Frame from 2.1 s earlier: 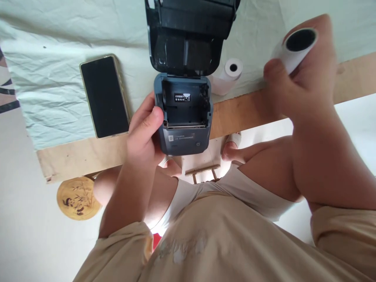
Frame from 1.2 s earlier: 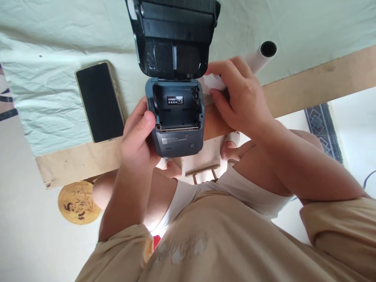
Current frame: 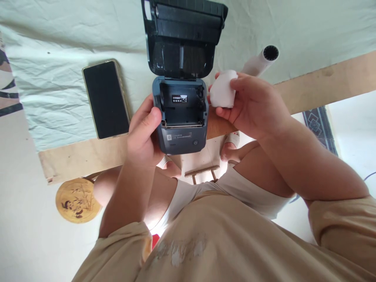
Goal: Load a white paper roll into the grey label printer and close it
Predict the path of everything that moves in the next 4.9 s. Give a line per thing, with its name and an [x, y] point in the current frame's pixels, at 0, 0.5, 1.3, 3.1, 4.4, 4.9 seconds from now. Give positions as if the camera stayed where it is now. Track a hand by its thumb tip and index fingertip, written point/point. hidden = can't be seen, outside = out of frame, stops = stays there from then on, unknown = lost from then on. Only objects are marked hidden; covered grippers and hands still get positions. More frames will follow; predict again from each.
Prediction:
white paper roll with narrow core: [224, 89] [231, 86] [182, 105] [186, 117] [188, 141] [187, 141]
left hand: [152, 101]/[174, 94] [153, 101]/[176, 93] [156, 104]/[174, 102] [183, 144]/[162, 83] [172, 139]/[159, 82] [168, 122]/[161, 84]
right hand: [225, 81]/[218, 78] [229, 78]/[223, 65] [193, 101]/[190, 112] unknown

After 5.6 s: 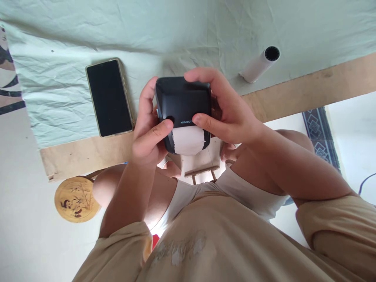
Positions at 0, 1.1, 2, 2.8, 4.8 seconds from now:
grey label printer: [183, 112] [182, 111] [187, 106] [184, 105] [186, 103]
white paper roll with narrow core: [188, 139] [186, 139] [190, 110] [248, 70] hidden
white paper roll with wide black core: [260, 65] [260, 65] [260, 65] hidden [230, 68]
left hand: [165, 122]/[162, 80] [146, 97]/[157, 77] [167, 104]/[170, 75] [161, 101]/[169, 79] [164, 102]/[169, 78]
right hand: [194, 120]/[184, 80] [206, 130]/[185, 81] [202, 88]/[201, 95] [236, 67]/[221, 66] [228, 94]/[214, 55]

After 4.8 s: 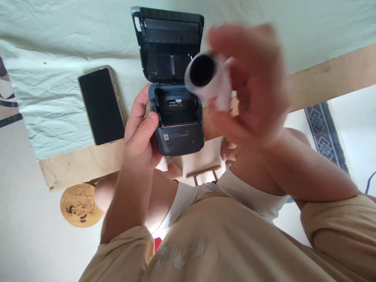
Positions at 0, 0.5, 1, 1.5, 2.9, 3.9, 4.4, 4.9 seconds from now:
grey label printer: [176, 110] [174, 111] [174, 112] [172, 115] [169, 119] [172, 112] [178, 113] hidden
white paper roll with wide black core: [209, 78] [175, 109] [174, 121] [177, 126] [178, 146] [178, 120] [183, 120] [266, 59]
left hand: [152, 111]/[157, 85] [153, 113]/[154, 87] [172, 132]/[156, 88] [170, 135]/[152, 90] [137, 116]/[162, 95] [143, 111]/[162, 96] [148, 122]/[167, 95] unknown
right hand: [214, 101]/[193, 64] [185, 106]/[187, 112] [181, 142]/[184, 127] [197, 107]/[195, 104] [192, 123]/[178, 98] [201, 98]/[203, 88] [186, 119]/[180, 109] [259, 65]/[240, 52]

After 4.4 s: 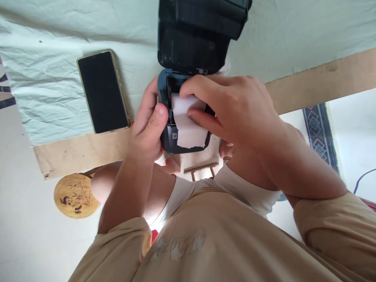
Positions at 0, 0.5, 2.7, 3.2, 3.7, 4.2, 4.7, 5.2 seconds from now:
grey label printer: [186, 102] hidden [176, 99] [178, 101] [179, 100] [178, 101] [179, 99] [177, 97]
white paper roll with narrow core: [225, 68] [225, 68] [222, 72] [200, 81] [182, 98] [178, 107] [182, 109] [181, 111]
white paper roll with wide black core: [189, 110] [287, 44] [262, 60] stops
right hand: [192, 110]/[186, 99] [281, 47]/[257, 38] [218, 75]/[219, 38] [207, 97]/[196, 55] [197, 96]/[196, 102] [192, 124]/[193, 118] [209, 89]/[199, 20] [203, 98]/[185, 52]

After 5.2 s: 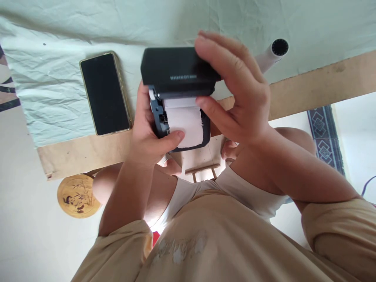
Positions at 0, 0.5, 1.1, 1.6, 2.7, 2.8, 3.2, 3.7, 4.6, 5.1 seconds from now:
grey label printer: [179, 99] [180, 102] [180, 103] [180, 113] [185, 112] [186, 112] [181, 106] [185, 108] [183, 108] [182, 110]
white paper roll with narrow core: [183, 114] [187, 121] [186, 124] [184, 144] [189, 140] [188, 140] [182, 131] [186, 131] [190, 134] [192, 137]
left hand: [180, 140]/[161, 84] [175, 126]/[156, 70] [184, 142]/[150, 70] unknown
right hand: [206, 101]/[188, 54] [198, 106]/[183, 73] [202, 110]/[183, 64] [192, 123]/[179, 60] [204, 122]/[191, 66] [204, 120]/[194, 63] [185, 106]/[177, 49] [193, 102]/[177, 48] [199, 114]/[187, 54] [194, 111]/[183, 67]

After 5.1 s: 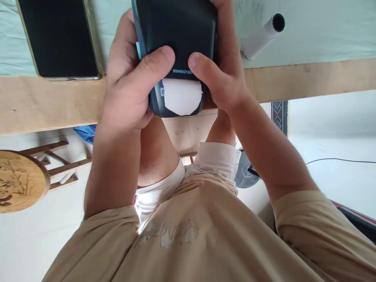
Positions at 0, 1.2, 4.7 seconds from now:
grey label printer: [176, 53] [174, 54] [181, 63]
left hand: [134, 1]/outside outside [148, 52]/[161, 2]
right hand: [193, 52]/outside [242, 137]/[254, 129] unknown

